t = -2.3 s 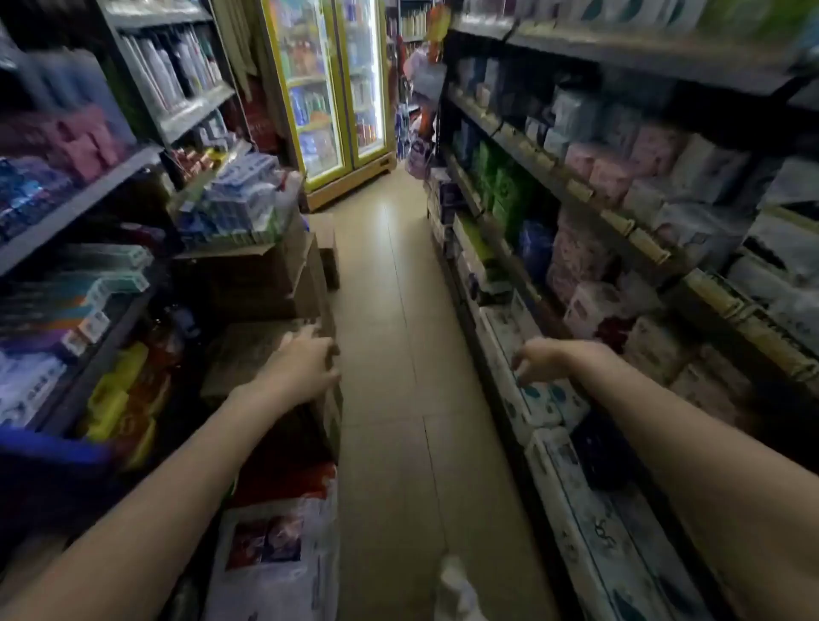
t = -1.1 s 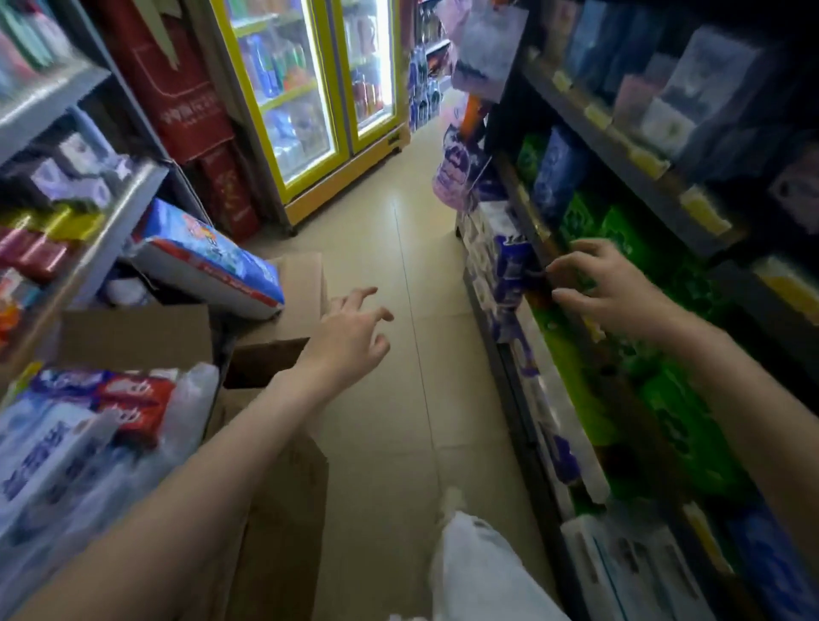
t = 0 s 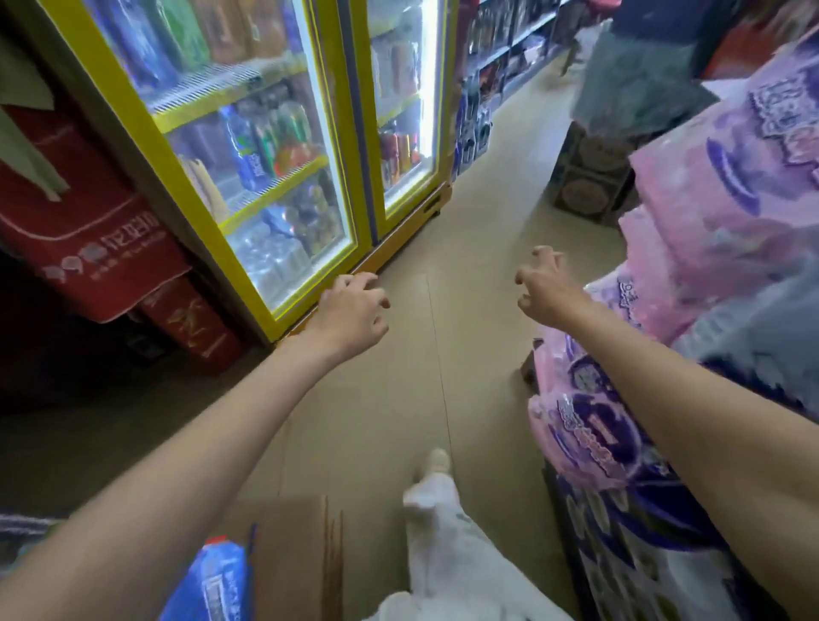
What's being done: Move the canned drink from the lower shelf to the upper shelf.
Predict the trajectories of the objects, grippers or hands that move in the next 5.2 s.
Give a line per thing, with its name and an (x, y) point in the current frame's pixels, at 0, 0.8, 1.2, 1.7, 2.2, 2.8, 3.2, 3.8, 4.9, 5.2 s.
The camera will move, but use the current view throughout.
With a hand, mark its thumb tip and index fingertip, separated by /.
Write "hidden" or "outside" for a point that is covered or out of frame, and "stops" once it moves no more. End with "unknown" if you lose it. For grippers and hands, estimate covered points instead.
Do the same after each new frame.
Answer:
green Tsingtao can with red top: hidden hidden hidden outside outside outside outside outside (738, 194) (771, 130)
left hand: (379, 311)/(386, 296) (508, 68)/(514, 68) (707, 42)/(724, 42) outside outside outside outside outside (791, 162)/(812, 166) outside
right hand: (527, 294)/(523, 280) (600, 60)/(604, 54) (758, 49)/(774, 49) outside outside outside outside outside (746, 188)/(747, 178) (767, 130)/(769, 123)

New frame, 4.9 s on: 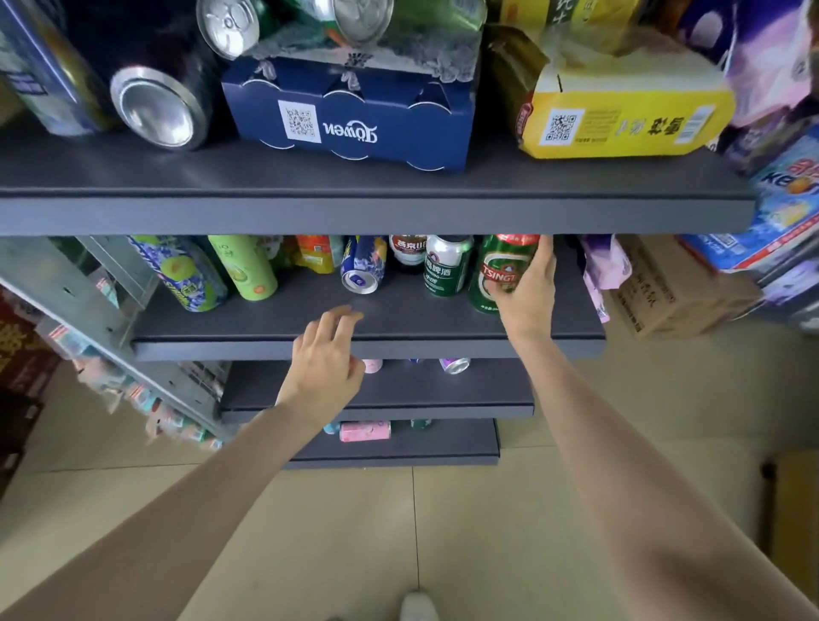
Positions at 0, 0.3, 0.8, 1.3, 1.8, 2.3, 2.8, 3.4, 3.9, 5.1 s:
brown beer bottle with yellow label: outside outside outside outside outside hidden (50, 439) (301, 471) (298, 446) (273, 428)
tall blue can with lemon picture: hidden hidden hidden hidden hidden hidden hidden (278, 418) (278, 418) (265, 447)
left hand: (342, 362)/(351, 319) (311, 333)/(336, 286) unknown
right hand: (488, 280)/(539, 234) (471, 306)/(515, 265) unknown

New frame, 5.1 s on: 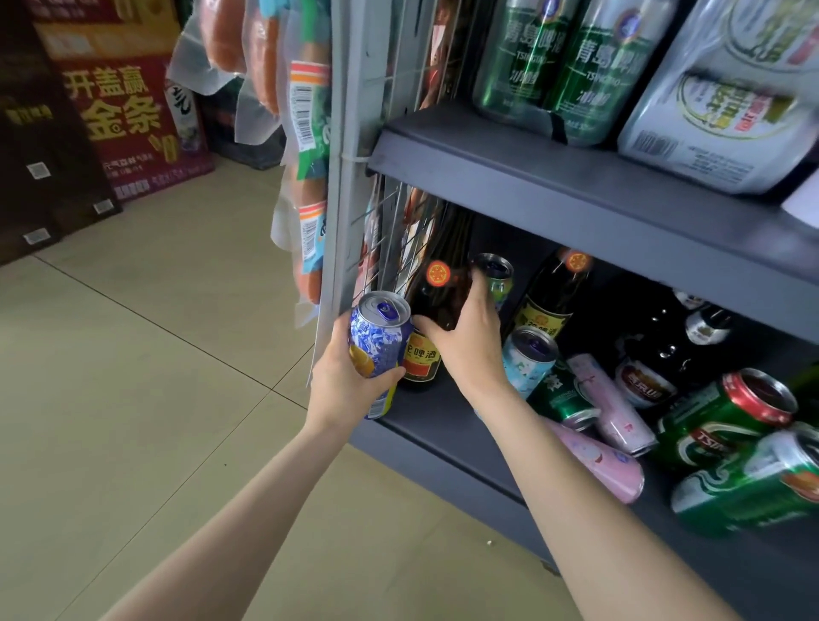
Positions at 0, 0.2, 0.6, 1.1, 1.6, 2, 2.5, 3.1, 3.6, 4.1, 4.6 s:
brown beer bottle with yellow label: (433, 305) (432, 304) (426, 283) (427, 296) stops
tall blue can with lemon picture: (377, 352) (379, 352) (382, 348) (383, 345) (381, 351) (288, 369) hidden hidden hidden hidden hidden
tall blue and green can with lime picture: (493, 284) (493, 284) (493, 284) (472, 313) (452, 355) (473, 391) hidden hidden hidden hidden hidden
left hand: (406, 368)/(363, 311) (406, 369)/(364, 310) (406, 366)/(365, 307) (410, 364)/(365, 305) (409, 375)/(369, 314) (346, 437)/(302, 323) unknown
right hand: (411, 314)/(469, 262) (417, 331)/(467, 271) (416, 315)/(458, 258) (468, 310)/(474, 255) (454, 360)/(451, 307) (467, 427)/(443, 323) unknown

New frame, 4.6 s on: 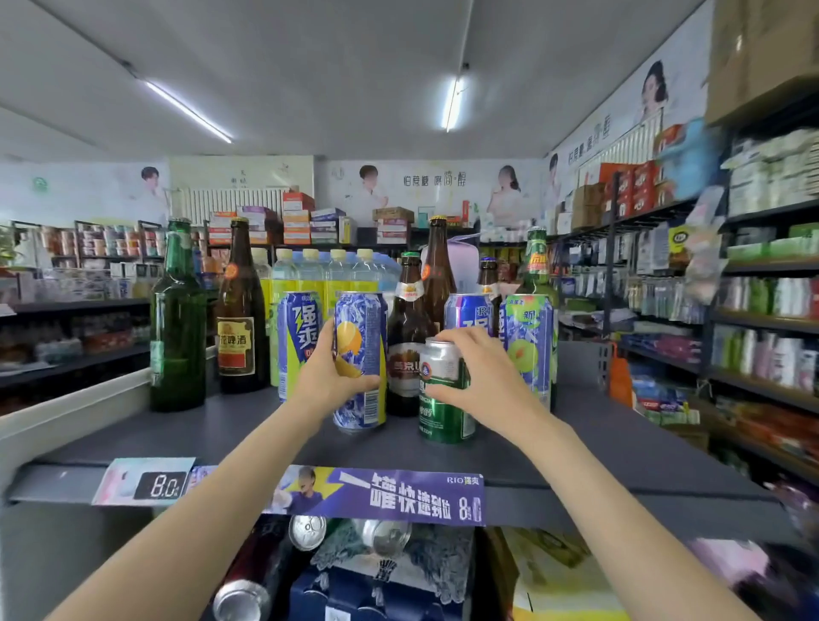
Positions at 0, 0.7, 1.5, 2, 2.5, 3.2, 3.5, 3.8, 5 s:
tall blue can with lemon picture: (360, 360) (333, 354) (288, 361) stops
dark beer bottle with green cap and white label: (408, 339) (408, 343) (275, 457) outside outside outside outside outside outside
left hand: (383, 376)/(332, 315) (356, 365)/(302, 314) outside/(240, 480) outside outside outside outside outside outside
right hand: (422, 383)/(430, 334) (387, 303)/(395, 253) (230, 392)/(281, 276) outside outside outside outside outside outside

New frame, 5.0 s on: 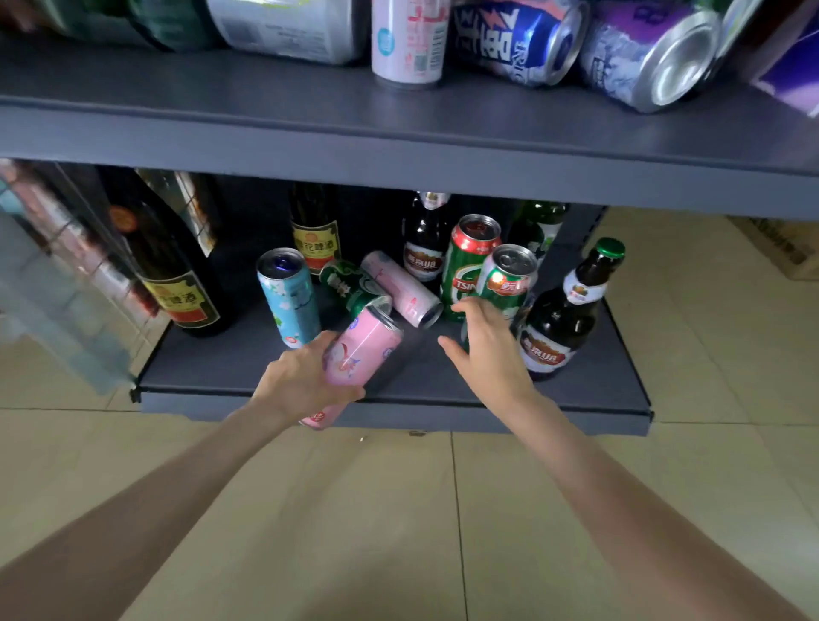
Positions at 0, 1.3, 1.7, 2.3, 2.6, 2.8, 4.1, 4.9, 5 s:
slim bright pink can: (351, 365) (286, 378) hidden hidden hidden hidden hidden hidden hidden
slim pale pink peach can: (402, 288) (411, 339) hidden hidden hidden hidden hidden hidden hidden
left hand: (363, 385)/(343, 337) (303, 418)/(294, 358) unknown
right hand: (443, 335)/(455, 305) (443, 376)/(449, 322) unknown

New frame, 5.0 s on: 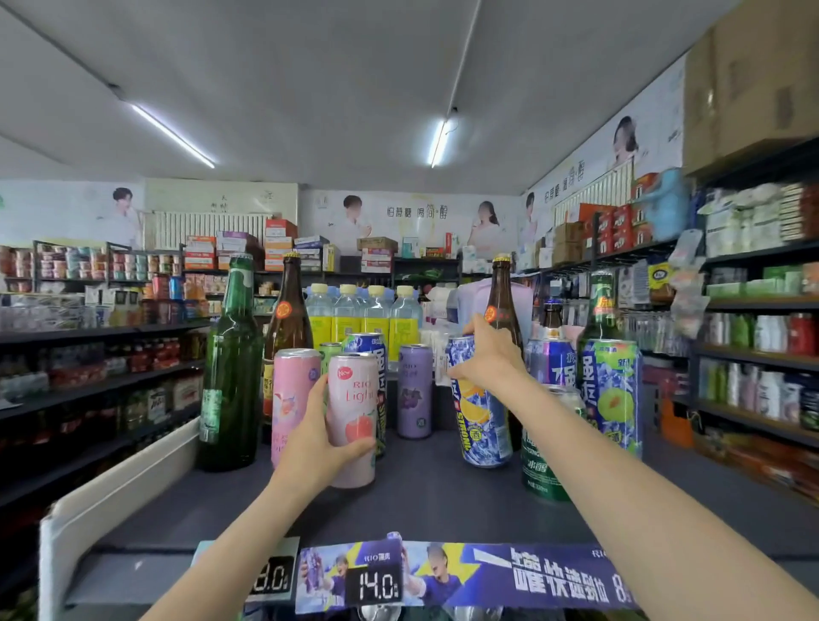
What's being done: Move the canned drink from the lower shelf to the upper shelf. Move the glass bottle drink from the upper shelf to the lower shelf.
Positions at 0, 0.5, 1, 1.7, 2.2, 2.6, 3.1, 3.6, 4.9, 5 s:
slim pale pink peach can: (352, 420) (344, 419) (339, 417) (379, 407) (380, 416) (380, 416) (380, 416) (380, 416) hidden hidden
tall blue can with yellow lightning stripe: (370, 365) (370, 365) (368, 390) (484, 415) (484, 414) (484, 414) (484, 414) (484, 414) hidden hidden
green glass beer bottle: (232, 374) (232, 374) (232, 374) (232, 374) (232, 374) (231, 369) (239, 370) (225, 376) outside outside
left hand: (375, 443)/(331, 370) (365, 440)/(328, 369) (352, 442)/(326, 370) (399, 431)/(362, 371) (351, 396)/(335, 353) (262, 395)/(208, 335) (273, 401)/(215, 357) (251, 504)/(203, 365) outside outside
right hand: (446, 371)/(465, 335) (464, 341)/(466, 318) (353, 375)/(360, 333) (448, 393)/(468, 327) (434, 366)/(457, 315) (335, 377)/(354, 337) (308, 377)/(315, 325) (244, 380)/(287, 305) outside outside

